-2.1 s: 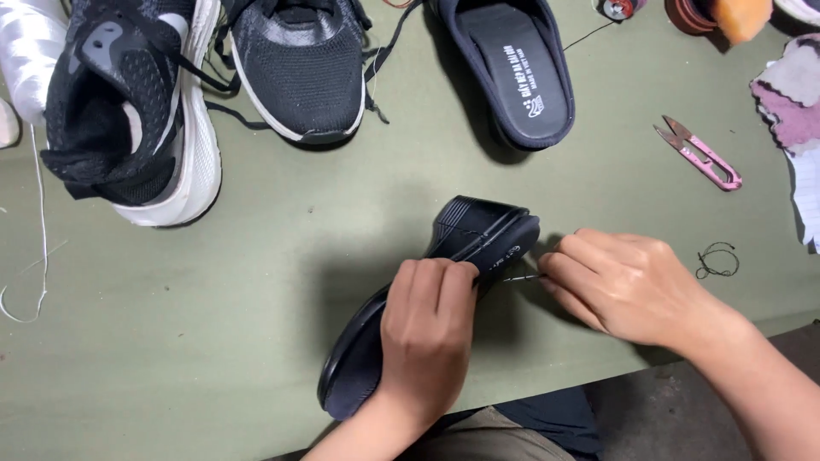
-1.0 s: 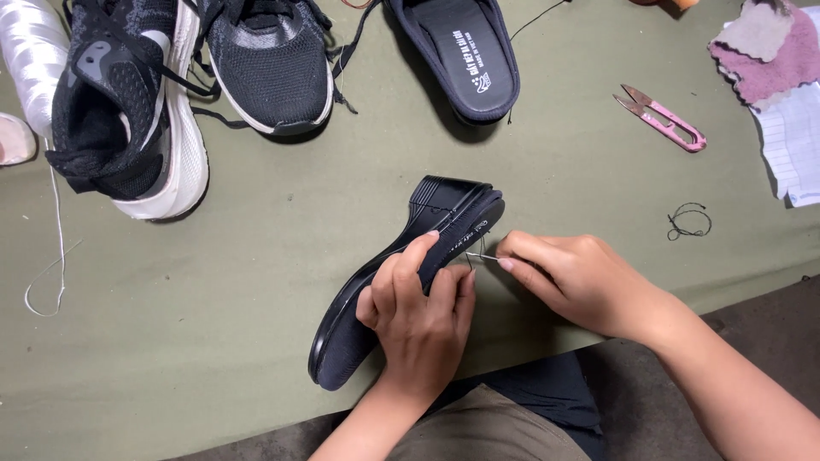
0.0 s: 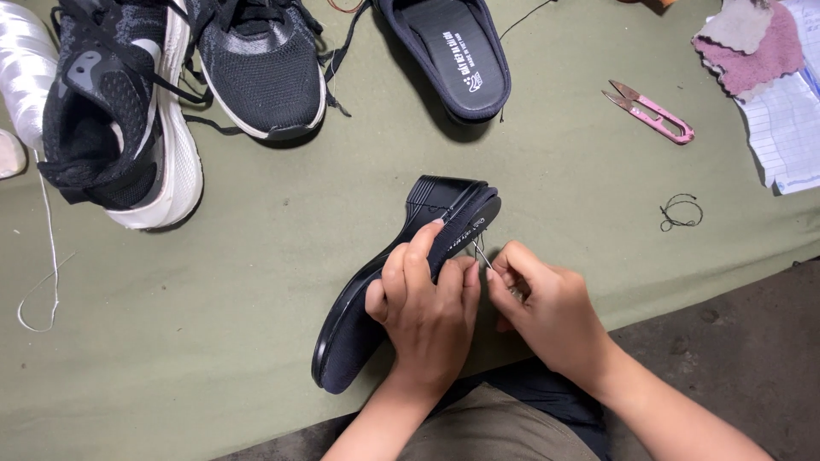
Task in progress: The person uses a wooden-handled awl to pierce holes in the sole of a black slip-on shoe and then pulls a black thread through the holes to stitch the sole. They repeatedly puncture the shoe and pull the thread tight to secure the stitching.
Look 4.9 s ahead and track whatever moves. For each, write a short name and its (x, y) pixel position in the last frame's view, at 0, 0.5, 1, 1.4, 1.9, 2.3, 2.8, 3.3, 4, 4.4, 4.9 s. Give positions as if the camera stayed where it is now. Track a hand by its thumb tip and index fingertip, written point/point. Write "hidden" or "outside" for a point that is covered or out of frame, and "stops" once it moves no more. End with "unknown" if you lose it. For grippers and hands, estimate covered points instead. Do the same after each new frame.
black slip-on shoe: (400, 269) (400, 269) (399, 268) (402, 269) (403, 269) (427, 263) (409, 262) (406, 271) (404, 265) (406, 283) (394, 269)
wooden-handled awl: (497, 273) (501, 283) (515, 276) (552, 264) (672, 187) (627, 219) stops
black stitching thread: (478, 246) (489, 244) (498, 233) (524, 223) (528, 189) (528, 189) (497, 162) (483, 145) (479, 142) (482, 150) (490, 160)
left hand: (469, 258)/(464, 271) (466, 252)/(466, 266) (472, 254)/(467, 264) (472, 255)/(467, 267) (471, 270)/(466, 275) (425, 223)/(423, 217) (423, 203)/(416, 207) (444, 215)/(439, 204) (425, 174)/(423, 183) (452, 209)/(430, 210) (414, 188)/(402, 203)
right hand: (491, 275)/(509, 294) (492, 272)/(500, 288) (510, 258)/(511, 273) (549, 242)/(550, 261) (666, 176)/(670, 183) (515, 242)/(523, 217) (517, 228)/(519, 235) (501, 225)/(492, 188) (488, 227)/(479, 185) (488, 229)/(478, 184) (474, 212)/(483, 175)

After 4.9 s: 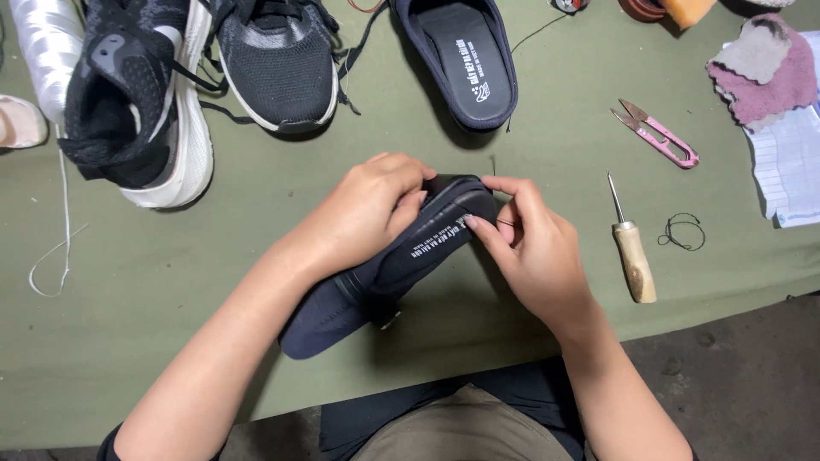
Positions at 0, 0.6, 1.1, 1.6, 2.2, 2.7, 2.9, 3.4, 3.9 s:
black slip-on shoe: (395, 269) (419, 272) (457, 254) (446, 227) (450, 228) (443, 227) (440, 223) (428, 219) (431, 221)
black stitching thread: (493, 177) (407, 202) (398, 185) (390, 171) (329, 227) (307, 171) (306, 165) (292, 156) (303, 159)
left hand: (421, 192)/(408, 206) (385, 201)/(391, 225) (385, 201)/(407, 195) (381, 172)/(391, 191) (335, 182)/(327, 182) (400, 186)/(404, 183) (406, 185)/(406, 183) (383, 168)/(394, 185) (385, 166)/(396, 178)
right hand: (478, 220)/(489, 185) (438, 200)/(459, 166) (430, 164)/(448, 138) (429, 119)/(441, 113) (445, 164)/(458, 167) (420, 119)/(428, 141) (434, 116)/(444, 137) (434, 115)/(452, 142) (421, 115)/(442, 142)

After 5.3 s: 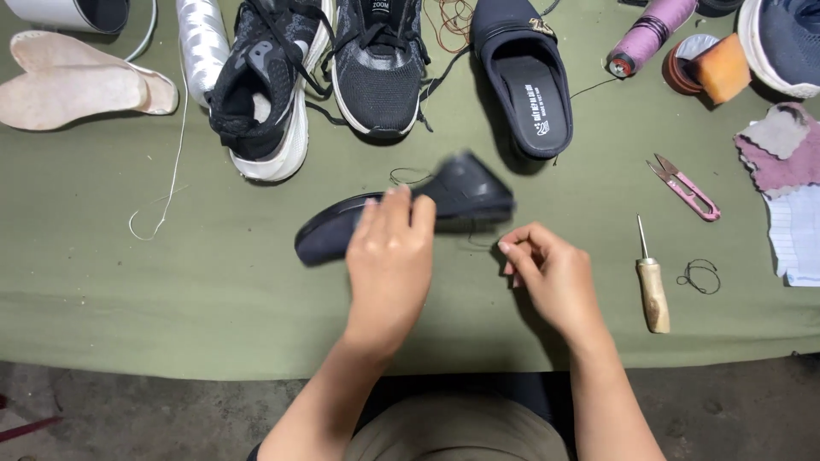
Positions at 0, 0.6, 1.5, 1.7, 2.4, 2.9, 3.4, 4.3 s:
black slip-on shoe: (410, 215) (412, 218) (403, 216) (380, 192) (408, 198) (423, 226) (430, 224) (506, 111)
left hand: (422, 209)/(423, 212) (422, 237)/(425, 221) (338, 219)/(311, 220) (317, 201)/(281, 204) (360, 227)/(324, 218) (366, 208)/(373, 222) (394, 283)/(372, 202) (501, 167)/(495, 109)
right hand: (506, 248)/(504, 250) (531, 266)/(532, 252) (511, 200)/(512, 194) (492, 165)/(495, 161) (485, 153)/(513, 133) (457, 191)/(458, 185) (394, 214)/(400, 231) (617, 25)/(516, 48)

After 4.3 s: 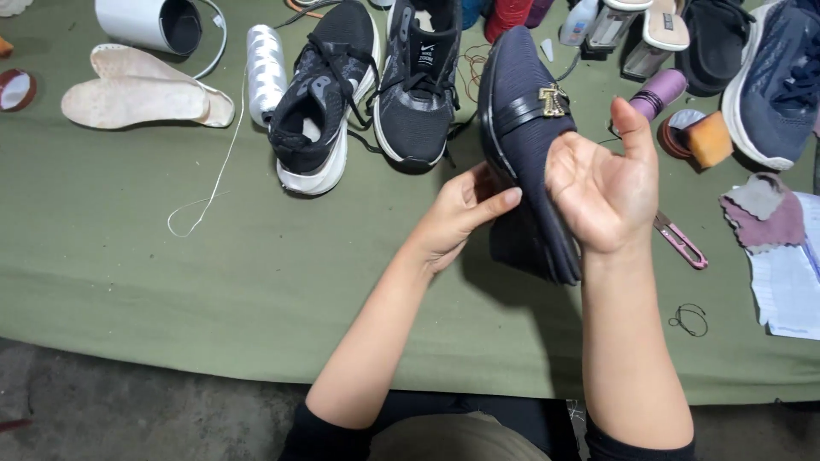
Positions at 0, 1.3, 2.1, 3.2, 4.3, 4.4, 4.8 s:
black slip-on shoe: (528, 154) (484, 193) (468, 207) (501, 247) (480, 222) (479, 228) (479, 238)
left hand: (520, 199)/(516, 152) (478, 238)/(463, 200) (461, 254)/(457, 211) (492, 286)/(497, 256) (479, 276)/(472, 238) (479, 280)/(471, 243) (474, 286)/(474, 257)
right hand: (621, 96)/(541, 105) (517, 184)/(511, 205) (506, 203)/(502, 215) (530, 220)/(504, 241) (526, 207)/(492, 219) (529, 214)/(497, 223) (522, 219)/(513, 234)

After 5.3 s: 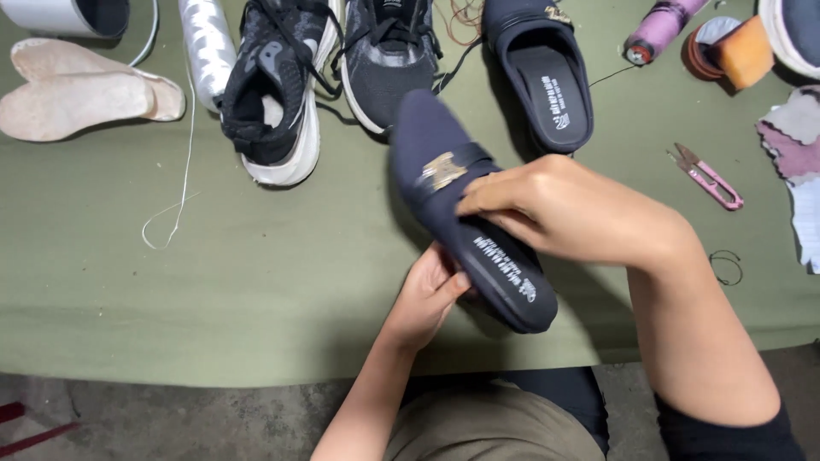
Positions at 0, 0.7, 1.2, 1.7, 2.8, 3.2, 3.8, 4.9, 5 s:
black slip-on shoe: (468, 218) (380, 299) (417, 236) (424, 230) (443, 242) (431, 251) (429, 251) (438, 245) (438, 242)
black stitching thread: hidden (462, 168) (462, 168) (465, 158) (495, 156) (528, 158) (532, 153) (522, 170) (540, 197)
left hand: (471, 273)/(469, 232) (367, 262)/(382, 226) (440, 278)/(425, 242) (464, 199)/(451, 212) (508, 243)/(486, 231) (505, 220)/(503, 220) (510, 217)/(499, 222) (487, 231)/(495, 231) (486, 231)/(495, 232)
right hand: (503, 212)/(470, 221) (475, 273)/(494, 233) (489, 242)/(507, 213) (552, 241)/(543, 234) (511, 282)/(501, 282) (509, 279)/(500, 283) (511, 284)/(502, 287) (544, 224)/(517, 205) (543, 225)/(536, 218)

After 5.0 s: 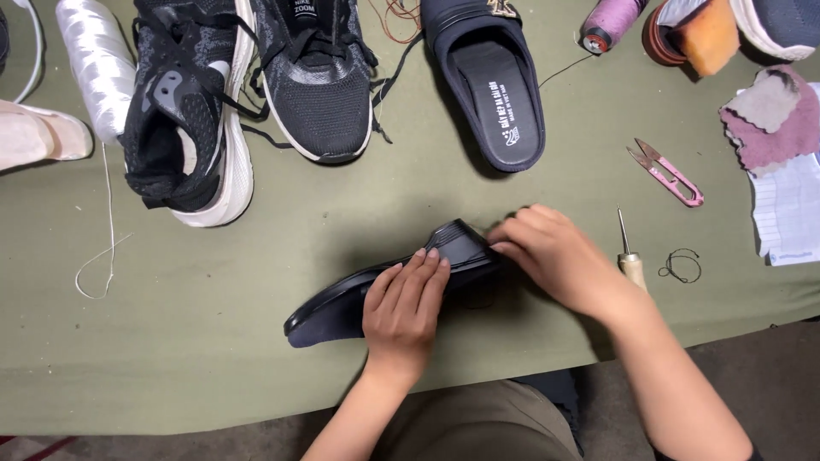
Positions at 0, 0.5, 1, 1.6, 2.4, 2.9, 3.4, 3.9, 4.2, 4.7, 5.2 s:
black slip-on shoe: (387, 282) (381, 280) (379, 279) (383, 291) (372, 263) (363, 276) (375, 274) (368, 271) (369, 271) (365, 263) (359, 259)
wooden-handled awl: (630, 266) (630, 266) (630, 266) (630, 266) (630, 266) (630, 266) (630, 266) (626, 273) (513, 278) (443, 232) (433, 226)
black stitching thread: (482, 246) (465, 223) (478, 218) (446, 227) (409, 167) stops
left hand: (436, 264)/(445, 266) (431, 267)/(445, 266) (432, 269)/(446, 261) (448, 279)/(447, 263) (374, 214)/(367, 205) (394, 219)/(390, 212) (394, 219)/(392, 207) (382, 221)/(391, 193) (385, 221)/(391, 202) (370, 208)/(377, 201) (358, 203)/(368, 201)
right hand: (497, 247)/(491, 238) (469, 197)/(467, 222) (490, 194)/(478, 220) (452, 186)/(440, 207) (403, 333)/(410, 336) (433, 228)/(433, 195) (465, 246)/(473, 211) (620, 285)/(630, 254) (521, 288)/(505, 262) (454, 238)/(439, 226) (439, 232)/(430, 214)

